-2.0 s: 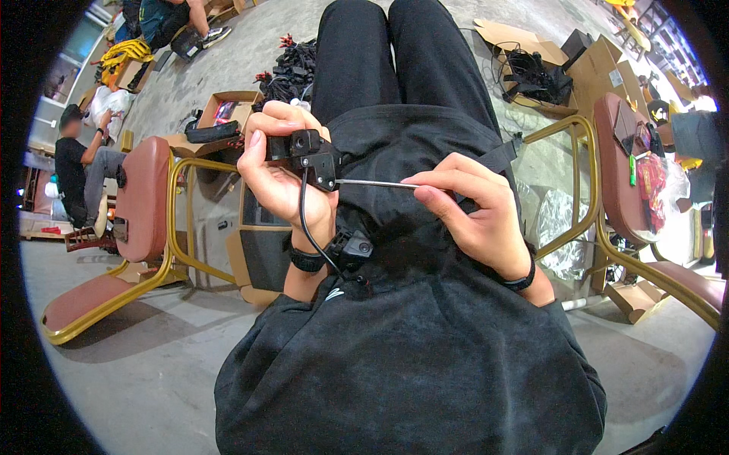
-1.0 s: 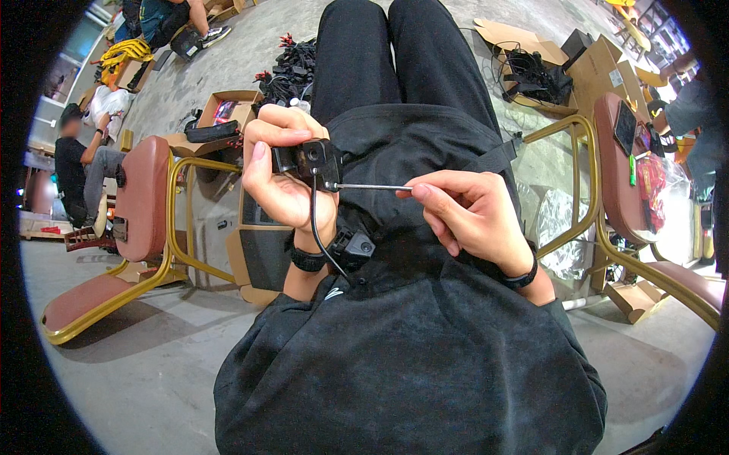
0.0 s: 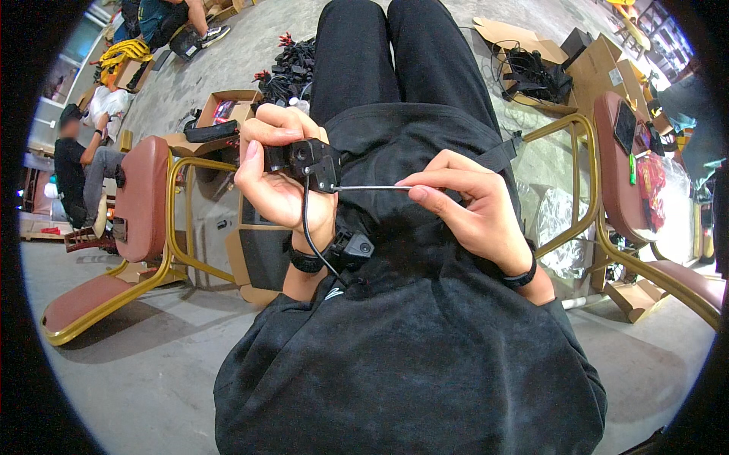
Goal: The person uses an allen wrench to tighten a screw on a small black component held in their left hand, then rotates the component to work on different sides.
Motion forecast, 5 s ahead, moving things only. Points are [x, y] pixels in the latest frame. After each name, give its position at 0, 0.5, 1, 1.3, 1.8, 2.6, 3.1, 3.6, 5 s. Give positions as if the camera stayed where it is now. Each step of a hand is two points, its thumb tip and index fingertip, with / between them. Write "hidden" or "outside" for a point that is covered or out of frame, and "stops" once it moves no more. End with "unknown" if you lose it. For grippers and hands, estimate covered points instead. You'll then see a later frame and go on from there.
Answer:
black brake lever bracket with cable: [310, 162] [310, 164] [305, 163] [304, 162] [319, 164] [319, 158] [319, 158] [327, 157] [337, 161]
left hand: [246, 148]/[286, 144] [254, 149]/[285, 149] [242, 158]/[282, 146] [241, 159]/[281, 144] [272, 153]/[307, 147] [266, 140]/[302, 138] [267, 144]/[307, 140] [281, 141]/[321, 137] [298, 140]/[329, 141]
right hand: [417, 197]/[410, 186] [416, 191]/[406, 187] [414, 197]/[404, 194] [412, 201]/[402, 198] [417, 186]/[402, 199] [425, 199]/[411, 190] [427, 192]/[409, 193] [425, 195]/[411, 187] [434, 192]/[418, 187]

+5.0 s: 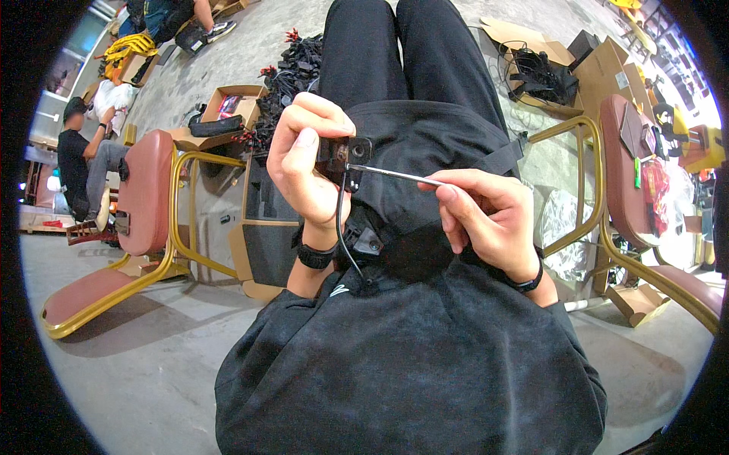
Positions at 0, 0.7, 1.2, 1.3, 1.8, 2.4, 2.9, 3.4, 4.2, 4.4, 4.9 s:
black brake lever bracket with cable: [344, 157] [352, 156] [354, 154] [352, 150] [348, 148] [355, 142] [353, 140] [353, 142] [356, 151] [350, 149] [350, 148]
left hand: [305, 135]/[336, 136] [325, 136]/[344, 134] [331, 129]/[359, 130] [320, 124]/[356, 129] [306, 116]/[348, 125] [323, 102]/[357, 125] [323, 95]/[359, 117] [323, 97]/[359, 119] [313, 117]/[357, 127] [310, 110]/[352, 125] [309, 108]/[354, 124]
right hand: [441, 191]/[425, 185] [440, 189]/[425, 183] [440, 184]/[429, 168] [441, 185]/[423, 184] [436, 187]/[428, 170] [447, 190]/[437, 162] [441, 198]/[431, 169] [444, 200]/[430, 169] [439, 186]/[424, 179] [438, 185]/[425, 175] [439, 184]/[432, 166]

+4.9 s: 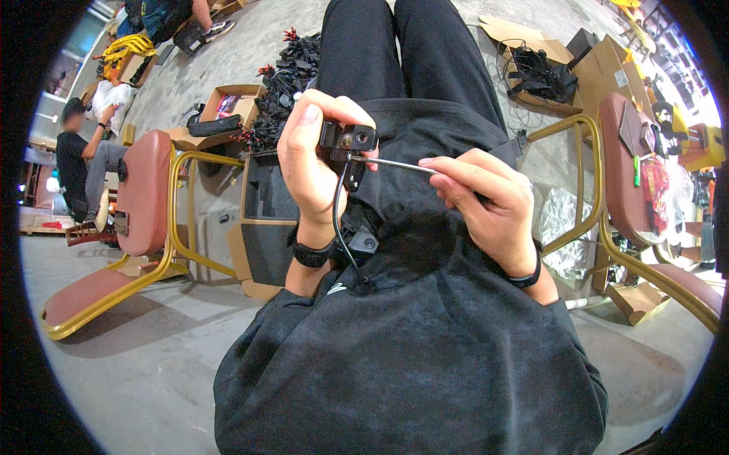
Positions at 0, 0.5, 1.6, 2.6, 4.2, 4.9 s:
black brake lever bracket with cable: [347, 147] [350, 148] [343, 148] [343, 146] [338, 170] [338, 161]
silver allen wrench: [415, 167] [417, 170] [412, 174] [412, 166] [412, 187] [411, 193]
left hand: [306, 106]/[351, 122] [309, 110]/[352, 122] [295, 114]/[346, 125] [293, 112]/[347, 121] [277, 146]/[334, 144] [278, 140]/[335, 139]
right hand: [437, 183]/[429, 164] [437, 184]/[432, 166] [438, 190]/[428, 173] [437, 185]/[430, 165] [463, 200]/[439, 174] [462, 210]/[442, 188]

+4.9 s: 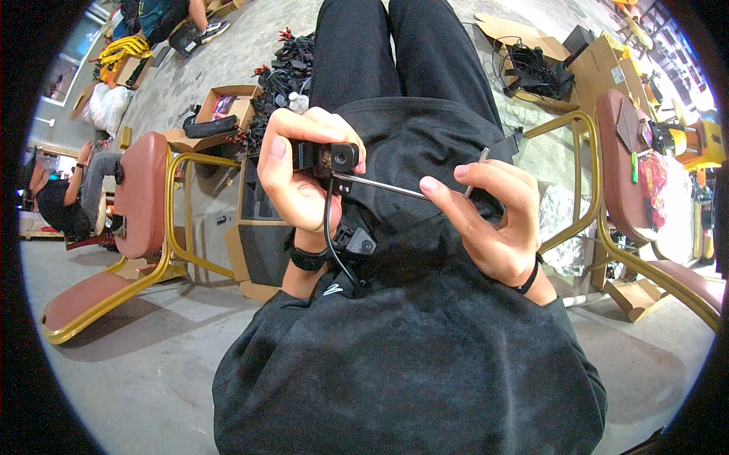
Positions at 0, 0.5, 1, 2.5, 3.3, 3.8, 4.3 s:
black brake lever bracket with cable: [330, 162] [335, 159] [334, 159] [340, 152] [346, 143] stops
silver allen wrench: [406, 192] [413, 185] [407, 185] [411, 172] [413, 169] [419, 161] [411, 167]
left hand: [270, 141]/[328, 139] [275, 134]/[335, 136] [274, 130]/[337, 137] [284, 125]/[341, 129] [303, 102]/[349, 118] [301, 107]/[348, 120] [298, 108]/[343, 120]
right hand: [457, 208]/[436, 187] [457, 204]/[435, 180] [455, 204]/[431, 180] [433, 188]/[419, 180] [446, 190]/[432, 163] [440, 183]/[433, 165] [436, 180]/[428, 161]

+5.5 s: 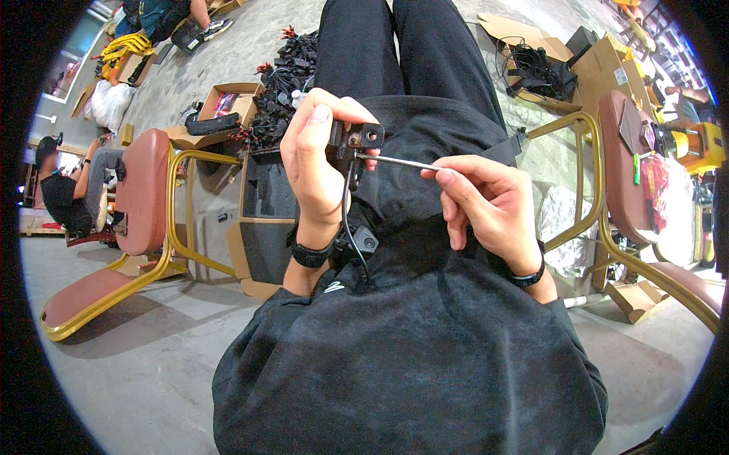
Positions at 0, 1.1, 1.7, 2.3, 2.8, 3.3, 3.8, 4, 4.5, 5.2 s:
black brake lever bracket with cable: [354, 144] [351, 145] [356, 143] [349, 57] outside outside outside stops
silver allen wrench: [419, 165] [418, 166] [421, 165] [419, 82] outside outside outside outside outside outside
left hand: [315, 107]/[354, 120] [313, 108]/[351, 122] [323, 101]/[356, 123] [328, 13]/[362, 38] unknown
right hand: [440, 180]/[427, 179] [439, 182]/[431, 171] [440, 177]/[438, 159] [441, 100]/[435, 77] outside outside outside outside outside outside

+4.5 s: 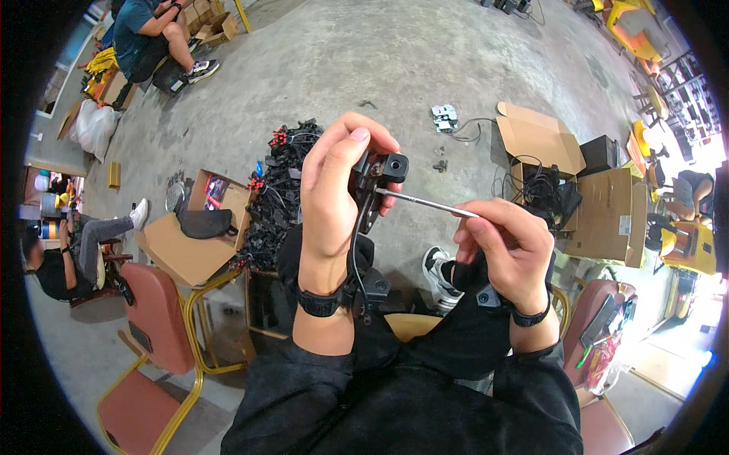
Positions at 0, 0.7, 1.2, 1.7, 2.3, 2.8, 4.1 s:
left hand: [360, 130]/[388, 147] [363, 127]/[394, 148] [359, 123]/[390, 146] [356, 120]/[389, 143] [355, 118]/[392, 151] [382, 128]/[402, 156] [361, 123]/[392, 146]

